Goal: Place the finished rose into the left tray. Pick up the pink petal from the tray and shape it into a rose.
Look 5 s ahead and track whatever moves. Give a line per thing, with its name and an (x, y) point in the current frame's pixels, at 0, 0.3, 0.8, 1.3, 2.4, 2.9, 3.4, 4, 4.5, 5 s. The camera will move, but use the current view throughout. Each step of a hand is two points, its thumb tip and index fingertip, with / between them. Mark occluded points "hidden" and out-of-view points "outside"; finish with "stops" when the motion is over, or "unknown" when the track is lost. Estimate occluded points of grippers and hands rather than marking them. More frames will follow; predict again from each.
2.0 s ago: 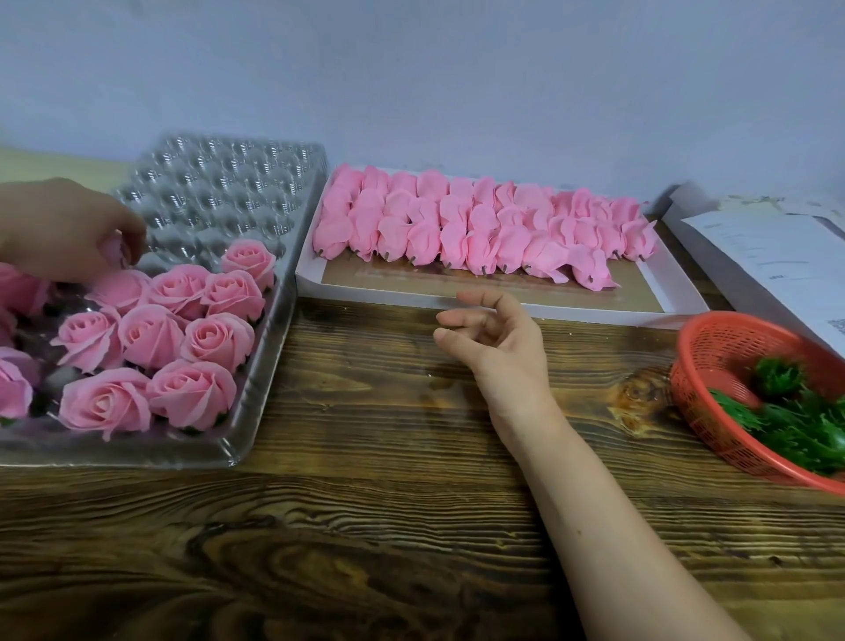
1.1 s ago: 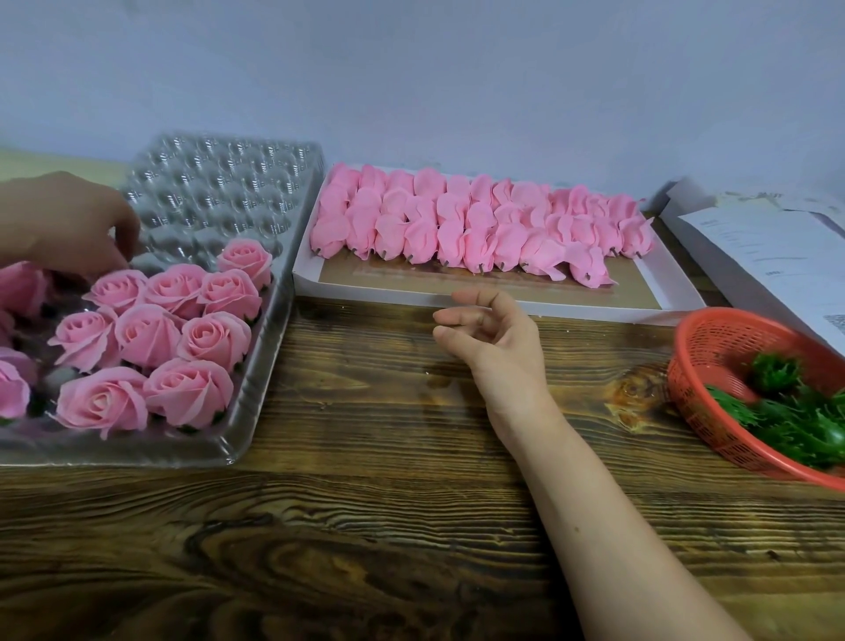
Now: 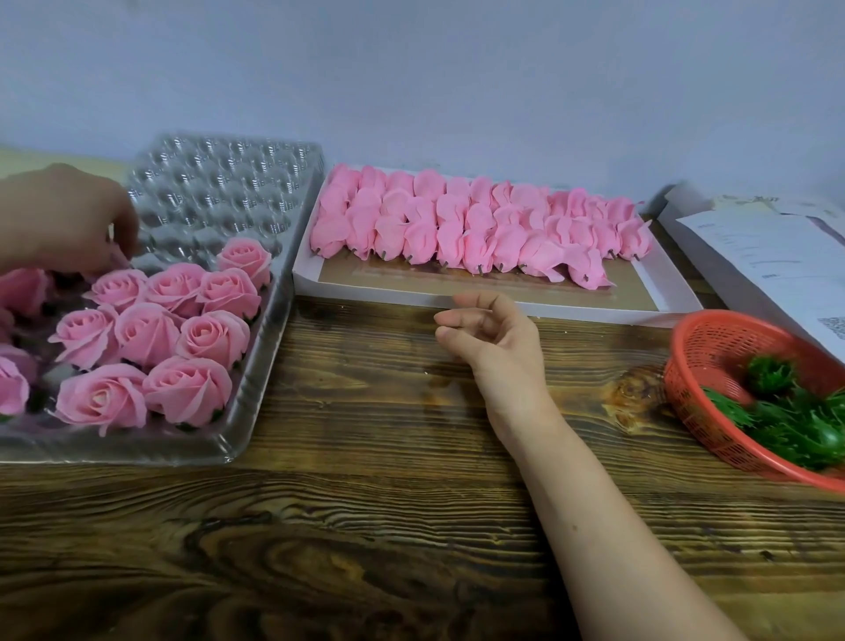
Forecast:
pink petal rosebud: (586, 267) (586, 267) (586, 267) (586, 267) (586, 267) (579, 268) (575, 266) (581, 249) (480, 271) (447, 304)
left hand: (105, 277)/(111, 267) (98, 277)/(105, 270) (107, 247)/(110, 217) (409, 232)/(423, 233) (451, 326)/(457, 329) (452, 324)/(458, 322) (453, 325)/(459, 325) (455, 323)/(460, 321) (493, 304)/(506, 305) (490, 322)/(500, 311)
right hand: (436, 332)/(451, 299) (440, 332)/(454, 300) (451, 326)/(464, 296) (469, 319)/(482, 291) (597, 246)/(613, 249) (578, 260)/(611, 260) (579, 252)/(606, 254) (593, 242)/(601, 247) (482, 283)/(495, 275) (451, 324)/(472, 290)

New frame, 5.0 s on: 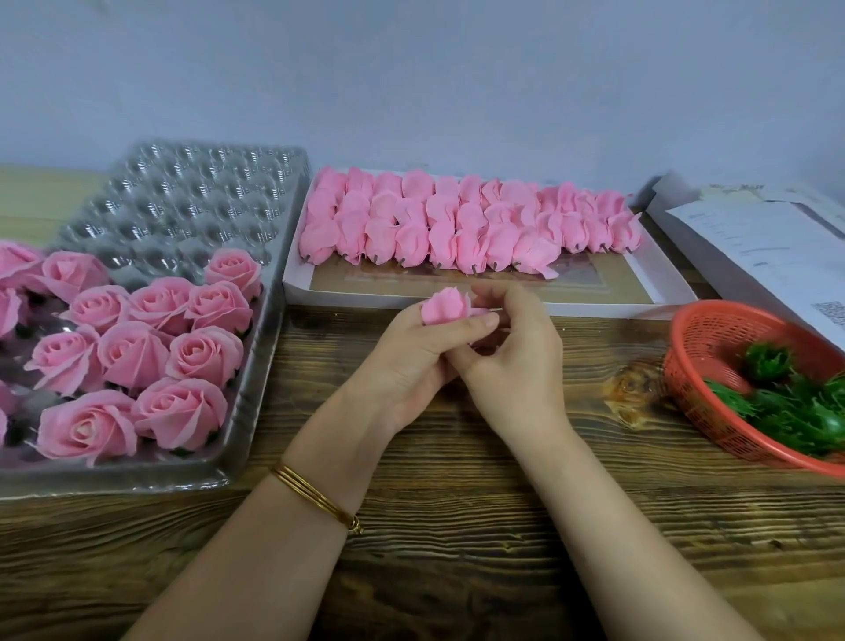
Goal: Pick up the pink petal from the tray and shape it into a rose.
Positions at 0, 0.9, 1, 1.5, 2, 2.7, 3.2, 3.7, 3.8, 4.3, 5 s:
pink petal rosebud: (448, 311) (434, 315) (433, 313) (428, 306) (438, 305) (434, 304) (452, 319) (453, 328) (449, 318) (421, 308) (421, 307)
left hand: (489, 325)/(498, 312) (472, 337)/(479, 310) (471, 330)/(472, 305) (472, 311)/(455, 302) (481, 311)/(468, 295) (479, 301)/(472, 287) (495, 326)/(490, 316) (487, 339)/(489, 337) (491, 320)/(480, 324) (466, 285)/(449, 303) (468, 284)/(456, 283)
right hand: (449, 328)/(469, 292) (436, 348)/(464, 270) (439, 349)/(464, 272) (429, 346)/(458, 310) (426, 342)/(461, 298) (425, 349)/(458, 298) (467, 301)/(475, 291) (452, 315)/(462, 304) (470, 299)/(461, 303) (410, 357)/(438, 328) (410, 353)/(421, 342)

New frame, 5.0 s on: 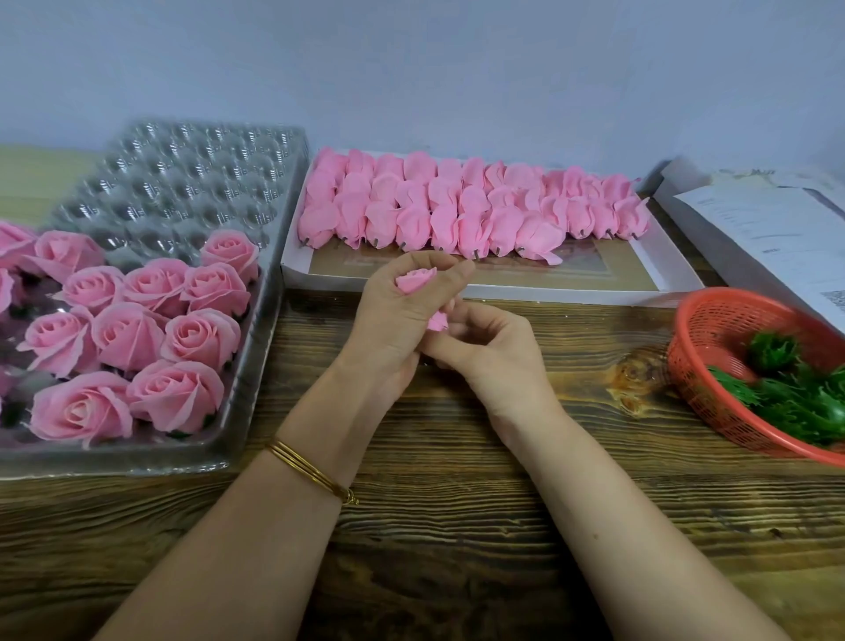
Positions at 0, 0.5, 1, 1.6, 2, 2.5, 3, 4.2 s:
pink petal rosebud: (421, 291) (424, 287) (425, 285) (451, 306) (452, 312) (446, 311) (409, 285) (420, 290)
left hand: (470, 268)/(458, 267) (478, 278)/(471, 270) (480, 281)/(478, 272) (490, 313)/(487, 287) (488, 319)/(493, 293) (473, 308)/(488, 300) (447, 258)/(447, 260) (476, 283)/(481, 297)
right hand: (410, 338)/(422, 327) (415, 334)/(419, 331) (420, 334)/(427, 330) (452, 287)/(436, 297) (448, 301)/(421, 299) (440, 294)/(425, 306) (424, 321)/(416, 301) (438, 303)/(428, 308)

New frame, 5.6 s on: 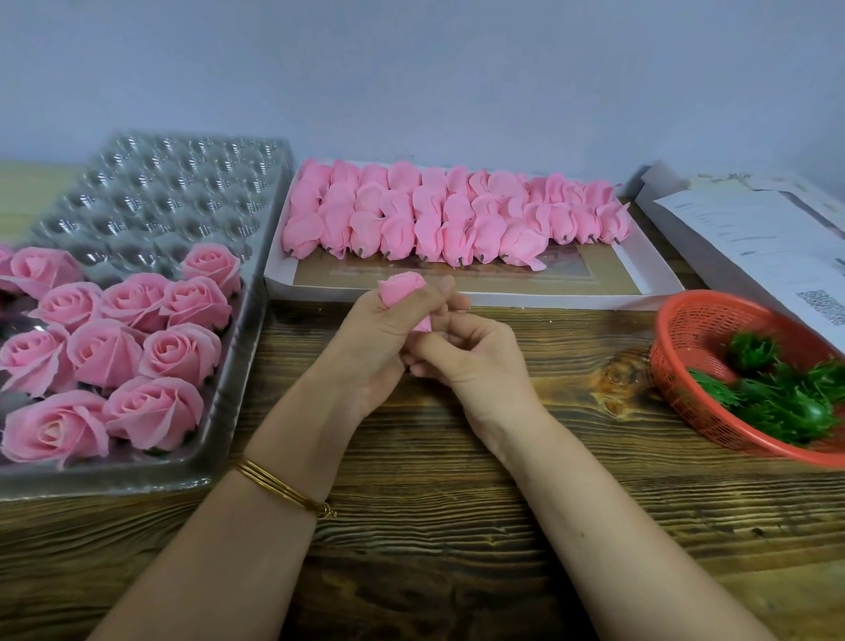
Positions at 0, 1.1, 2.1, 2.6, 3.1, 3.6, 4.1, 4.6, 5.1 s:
pink petal rosebud: (405, 296) (404, 300) (426, 324) (401, 299) (402, 301) (396, 302) (404, 301) (407, 296) (428, 319)
left hand: (456, 283)/(459, 306) (454, 295)/(459, 310) (458, 322)/(458, 320) (447, 283)/(443, 309) (456, 284)/(451, 300) (442, 283)/(447, 302) (456, 291)/(469, 310) (455, 294)/(469, 310) (467, 326)/(461, 307)
right hand: (401, 341)/(402, 341) (433, 326)/(411, 319) (419, 307)/(407, 317) (405, 359)/(405, 326) (401, 351)/(407, 337) (398, 354)/(405, 331) (403, 347)/(402, 339) (406, 339)/(406, 342) (430, 300)/(408, 309)

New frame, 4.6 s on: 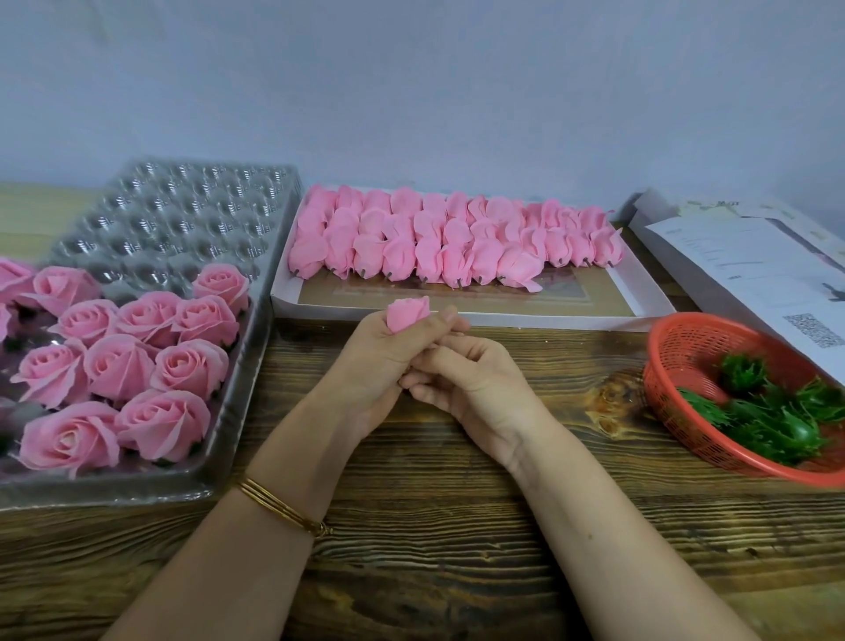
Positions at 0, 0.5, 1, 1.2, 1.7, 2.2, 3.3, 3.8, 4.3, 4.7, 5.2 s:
pink petal rosebud: (407, 316) (427, 338) (427, 346) (428, 346) (426, 347) (415, 338) (400, 320) (401, 316) stops
left hand: (453, 314)/(466, 329) (465, 344)/(459, 327) (463, 352)/(456, 337) (465, 348)/(457, 339) (462, 351)/(457, 345) (449, 338)/(450, 341) (447, 303)/(450, 319) (452, 305)/(464, 323) (447, 303)/(456, 322) (455, 308)/(465, 334) (458, 316)/(470, 331)
right hand: (406, 357)/(406, 359) (429, 319)/(408, 328) (427, 332)/(409, 332) (429, 333)/(407, 332) (424, 336)/(406, 339) (419, 318)/(400, 337) (395, 373)/(409, 351) (402, 360)/(401, 354) (397, 369)/(403, 351) (404, 358)/(404, 356) (408, 354)/(408, 363)

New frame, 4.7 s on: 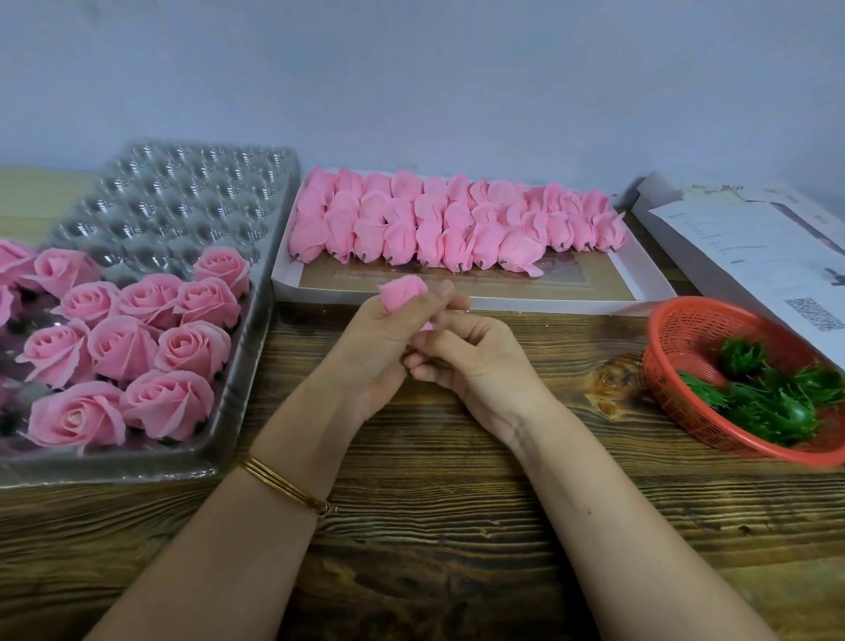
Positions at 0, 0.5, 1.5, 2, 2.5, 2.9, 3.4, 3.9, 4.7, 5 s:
pink petal rosebud: (405, 297) (406, 298) (425, 323) (410, 304) (404, 300) stops
left hand: (456, 290)/(465, 315) (459, 298)/(471, 314) (458, 329)/(453, 323) (452, 299)/(448, 317) (451, 289)/(454, 304) (449, 284)/(439, 319) (453, 288)/(461, 313) (454, 286)/(466, 306) (452, 290)/(452, 312) (455, 287)/(464, 308)
right hand: (405, 340)/(405, 338) (409, 337)/(409, 344) (422, 314)/(408, 326) (406, 362)/(407, 323) (399, 351)/(413, 334) (403, 339)/(402, 346) (404, 349)/(406, 340) (402, 343)/(409, 342) (405, 336)/(406, 335) (403, 344)/(404, 332)

